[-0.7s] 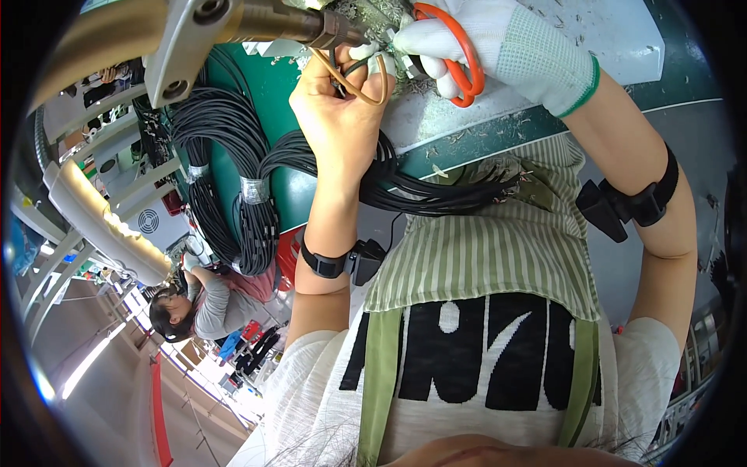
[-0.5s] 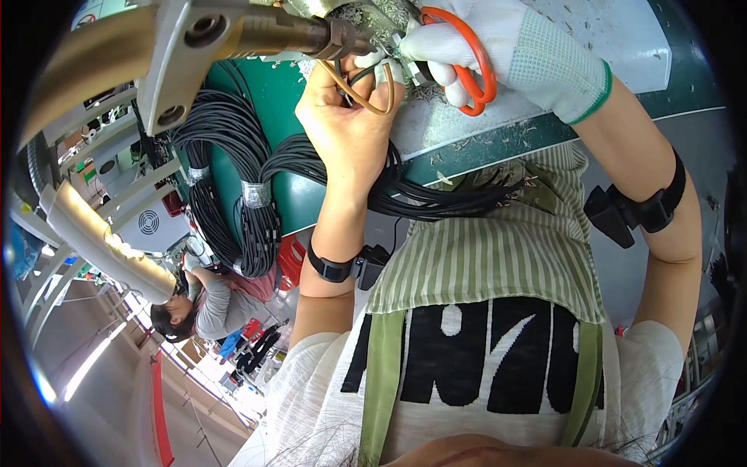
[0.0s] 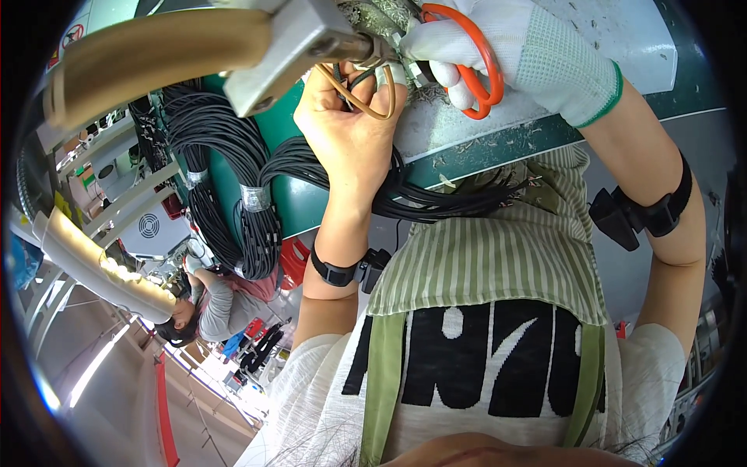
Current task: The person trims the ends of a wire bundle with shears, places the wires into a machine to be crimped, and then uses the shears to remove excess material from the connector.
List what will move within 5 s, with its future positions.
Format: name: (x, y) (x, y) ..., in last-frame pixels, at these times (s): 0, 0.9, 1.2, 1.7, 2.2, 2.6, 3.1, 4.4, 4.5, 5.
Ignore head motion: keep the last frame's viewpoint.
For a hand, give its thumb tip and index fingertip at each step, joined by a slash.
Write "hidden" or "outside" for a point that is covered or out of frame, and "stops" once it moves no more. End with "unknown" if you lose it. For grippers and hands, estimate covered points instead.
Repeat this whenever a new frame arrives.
orange-handled shears: (460, 54) (595, 202) (563, 335) (576, 315) (563, 330) (514, 298) (515, 307) (461, 58) (460, 54) (455, 53)
black cable with metal connector: (362, 77) (399, 209) (493, 239) (489, 286) (489, 343) (406, 275) (437, 284) (356, 69) (359, 70) (356, 77)
left hand: (400, 77)/(370, 70) (416, 232)/(425, 220) (500, 273)/(506, 231) (505, 318)/(535, 267) (492, 323)/(510, 325) (456, 274)/(442, 251) (469, 276)/(461, 271) (382, 74)/(377, 63) (382, 68)/(376, 60) (383, 73)/(374, 66)
right hand: (410, 44)/(435, 65) (564, 193)/(576, 150) (517, 315)/(537, 278) (545, 317)/(560, 301) (528, 343)/(528, 328) (514, 282)/(530, 280) (488, 305)/(511, 293) (409, 43)/(437, 73) (406, 39)/(433, 70) (404, 38)/(428, 67)

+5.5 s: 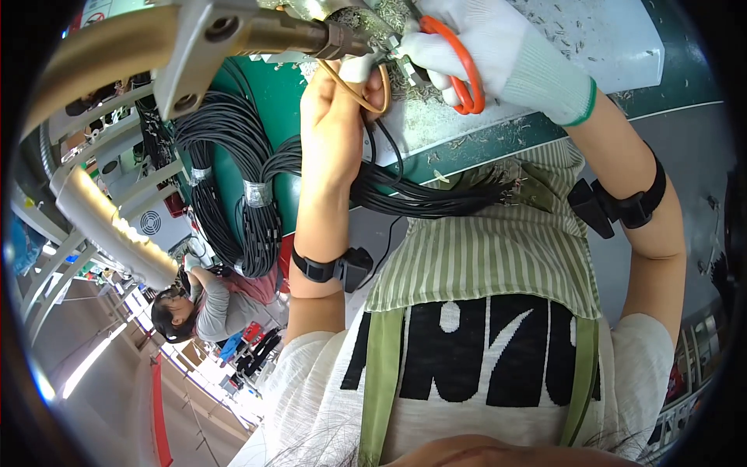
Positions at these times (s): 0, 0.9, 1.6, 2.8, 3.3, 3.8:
orange-handled shears: (448, 57) (527, 174) (445, 38) (452, 37) (449, 42) (450, 31)
black cable with metal connector: (368, 117) (383, 182) (359, 59) (361, 64) stops
left hand: (363, 70)/(366, 66) (411, 161)/(404, 146) (385, 59)/(374, 59) (379, 70)/(379, 72) (386, 67)/(380, 70) (388, 58)/(385, 70)
right hand: (414, 51)/(436, 69) (504, 167)/(515, 172) (401, 30)/(429, 51) (407, 29)/(425, 52) (403, 31)/(422, 54) (408, 26)/(425, 46)

